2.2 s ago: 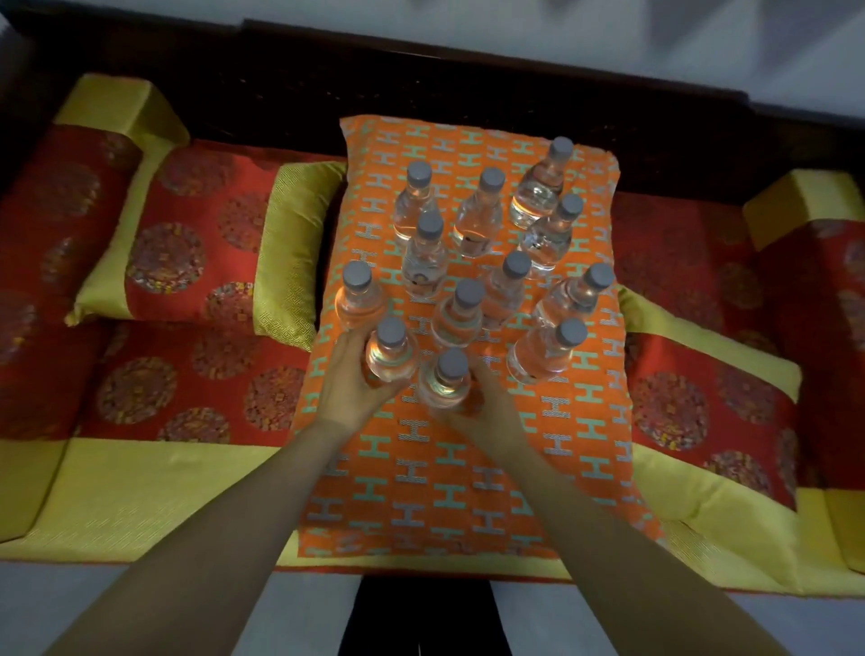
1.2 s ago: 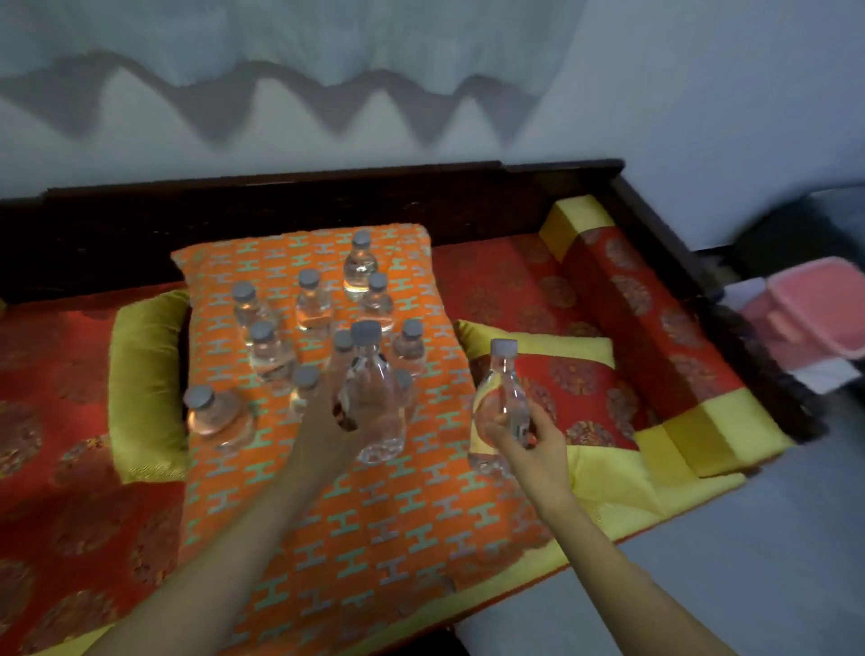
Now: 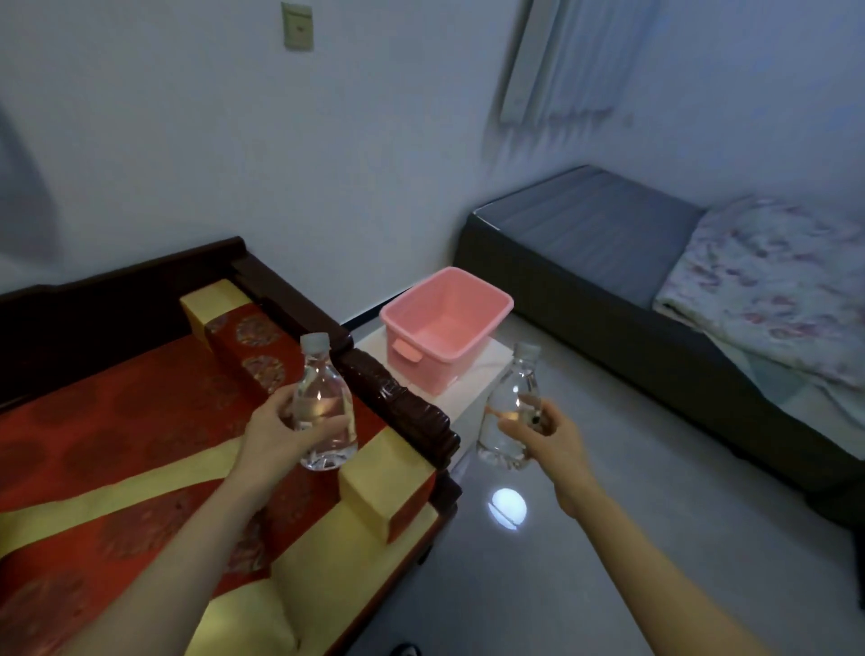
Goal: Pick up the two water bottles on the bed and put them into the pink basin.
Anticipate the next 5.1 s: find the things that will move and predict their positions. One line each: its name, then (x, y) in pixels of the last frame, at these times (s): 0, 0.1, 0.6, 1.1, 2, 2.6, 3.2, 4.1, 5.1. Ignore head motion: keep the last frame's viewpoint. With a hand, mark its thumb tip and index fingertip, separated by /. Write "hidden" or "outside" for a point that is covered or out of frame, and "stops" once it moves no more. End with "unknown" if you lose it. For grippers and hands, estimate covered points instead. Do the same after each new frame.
clear water bottle with gray cap: (322, 407) (357, 367) (462, 262) (479, 249) (437, 299) (437, 298) (443, 283) (460, 258) hidden
clear water bottle with gray cap: (511, 410) (516, 380) (543, 295) (522, 261) (453, 318) (446, 313) (447, 309) (448, 301) (448, 301)
left hand: (346, 428)/(326, 393) (374, 393)/(353, 363) (463, 293)/(431, 278) (471, 283)/(442, 272) (445, 322)/(424, 311) (445, 315)/(422, 309) (443, 301)/(438, 294) (411, 231)/(403, 234) outside
right hand: (499, 426)/(514, 405) (506, 390)/(519, 372) (545, 294)/(551, 281) (535, 258)/(532, 249) (452, 312)/(454, 301) (450, 305)/(447, 289) (454, 288)/(448, 289) (451, 219)/(447, 210) (343, 386)/(296, 355)

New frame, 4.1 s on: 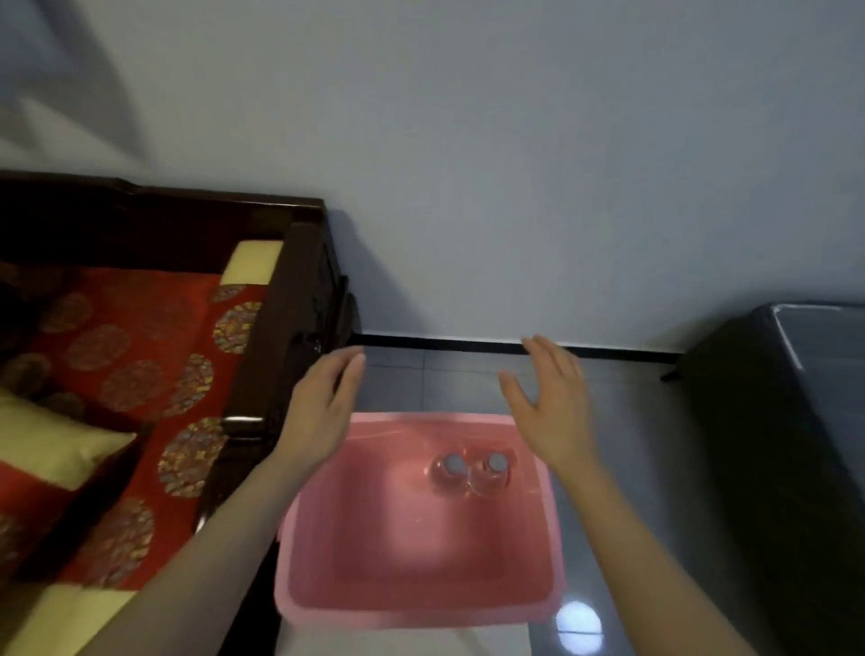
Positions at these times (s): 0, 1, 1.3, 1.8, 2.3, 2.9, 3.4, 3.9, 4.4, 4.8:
right hand: (506, 374)/(526, 344) outside unknown

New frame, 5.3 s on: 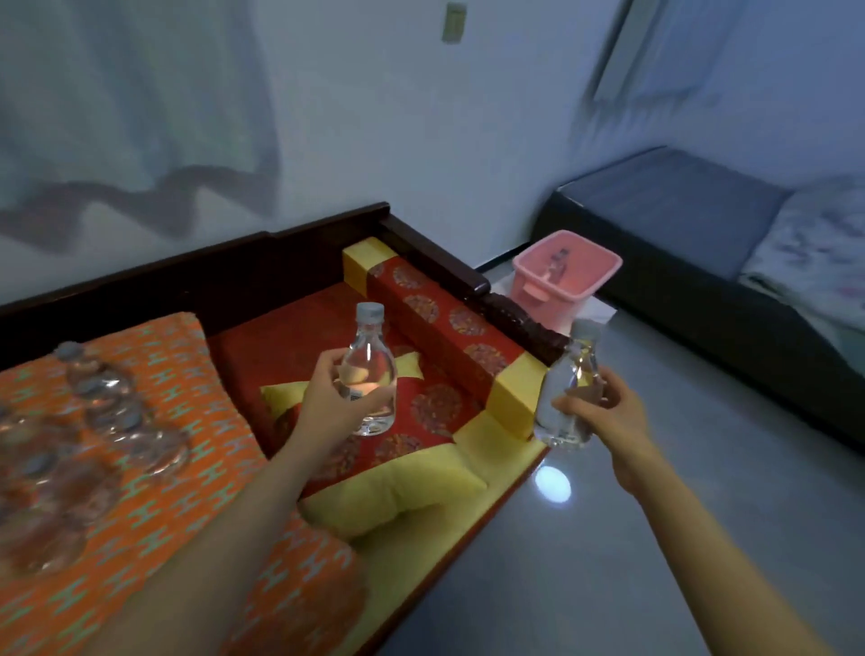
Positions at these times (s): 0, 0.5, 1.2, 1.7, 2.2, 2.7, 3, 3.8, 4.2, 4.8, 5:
clear water bottle with gray cap: (368, 373) (544, 326) (626, 267) (644, 246) (587, 232) (557, 264) (550, 272) (547, 276) (555, 262) stops
clear water bottle with gray cap: (570, 388) (693, 350) (728, 278) (716, 236) (630, 221) (590, 257) (581, 269) (577, 280) (580, 271) stops
left hand: (396, 393)/(362, 357) (571, 337)/(547, 319) (645, 278)/(625, 265) (661, 255)/(634, 245) (602, 238)/(575, 232) (572, 268)/(549, 262) (563, 275)/(543, 268) (560, 278)/(539, 273) (558, 265)/(550, 260) stops
right hand: (553, 405)/(570, 373) (683, 360)/(701, 337) (727, 276)/(733, 267) (721, 239)/(719, 226) (633, 227)/(630, 214) (588, 255)/(586, 248) (583, 270)/(578, 257) (576, 276)/(575, 268) (597, 267)/(591, 262) (595, 258)/(582, 255) (589, 254)/(581, 252)

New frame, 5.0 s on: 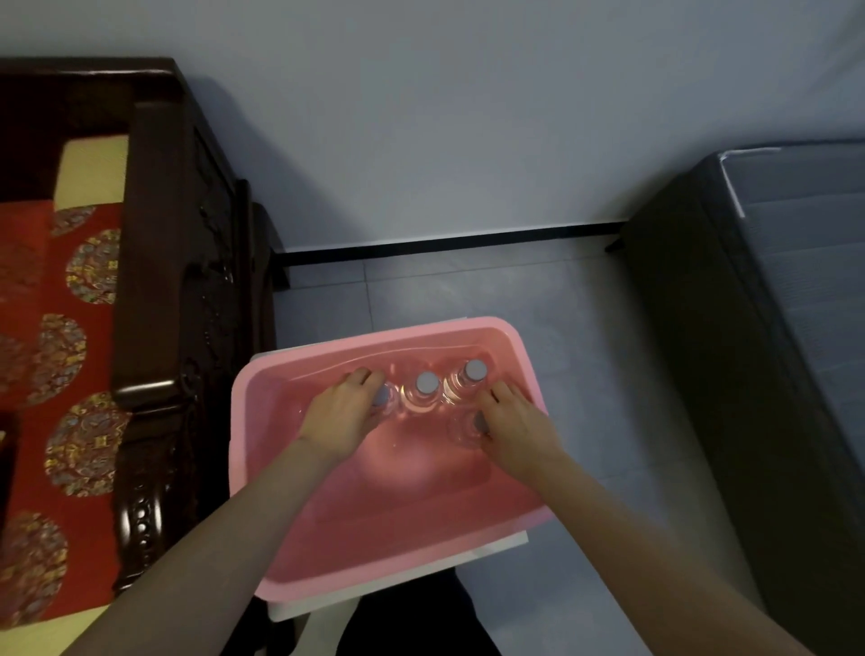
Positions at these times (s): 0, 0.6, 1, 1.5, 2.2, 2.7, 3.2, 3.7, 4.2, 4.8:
left hand: (385, 412)/(380, 381) outside unknown
right hand: (484, 423)/(479, 399) (455, 364)/(466, 302) outside unknown

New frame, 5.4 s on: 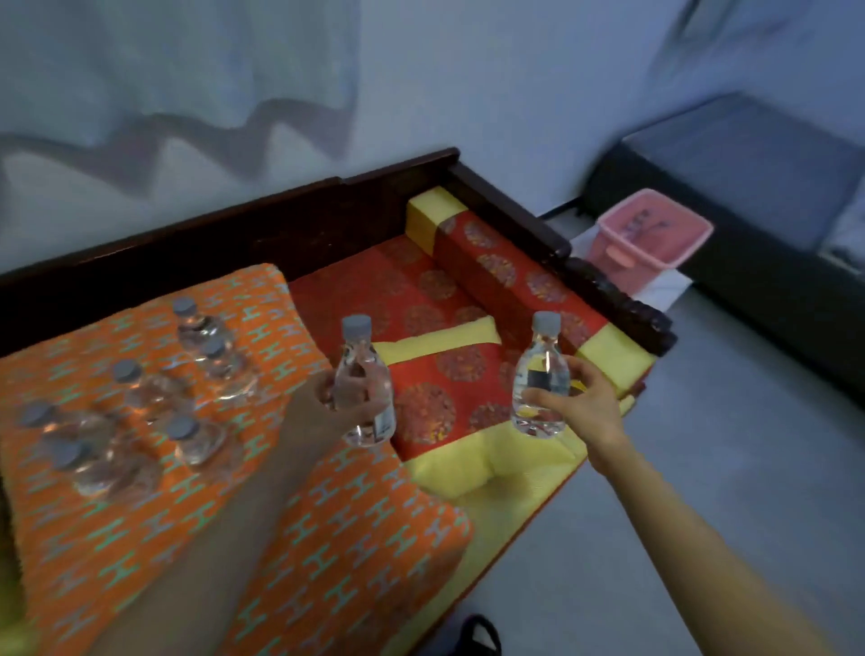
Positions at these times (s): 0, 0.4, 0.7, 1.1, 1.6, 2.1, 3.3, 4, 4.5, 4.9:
clear water bottle with gray cap: (362, 385) (577, 359) (709, 327) (761, 276) (757, 209) (751, 194) (640, 239) (616, 253) (625, 244) (626, 242)
clear water bottle with gray cap: (541, 377) (739, 395) outside outside outside (846, 199) (666, 240) (654, 252) (657, 244) (658, 244)
left hand: (384, 407)/(367, 383) (599, 380)/(576, 356) (727, 348)/(708, 325) (776, 294)/(761, 271) (790, 218)/(742, 207) (786, 195)/(737, 191) (663, 238)/(638, 233) (635, 250)/(616, 245) (636, 238)/(632, 232) (637, 235)/(633, 231)
right hand: (522, 396)/(550, 364) (734, 411)/(758, 384) (864, 388)/outside outside outside (853, 202)/(860, 184) (675, 240)/(668, 229) (664, 250)/(650, 238) (667, 233)/(661, 237) (669, 234)/(661, 235)

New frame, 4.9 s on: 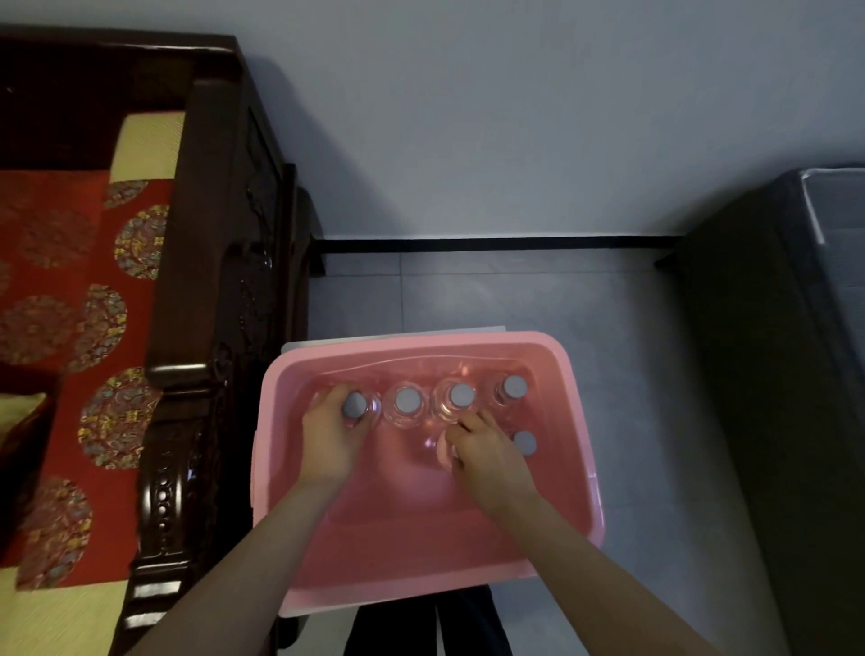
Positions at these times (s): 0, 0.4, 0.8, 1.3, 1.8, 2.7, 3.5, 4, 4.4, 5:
left hand: (378, 410)/(369, 399) (369, 356)/(352, 336) outside unknown
right hand: (464, 452)/(452, 441) (495, 382)/(503, 363) (560, 307)/(560, 259) unknown

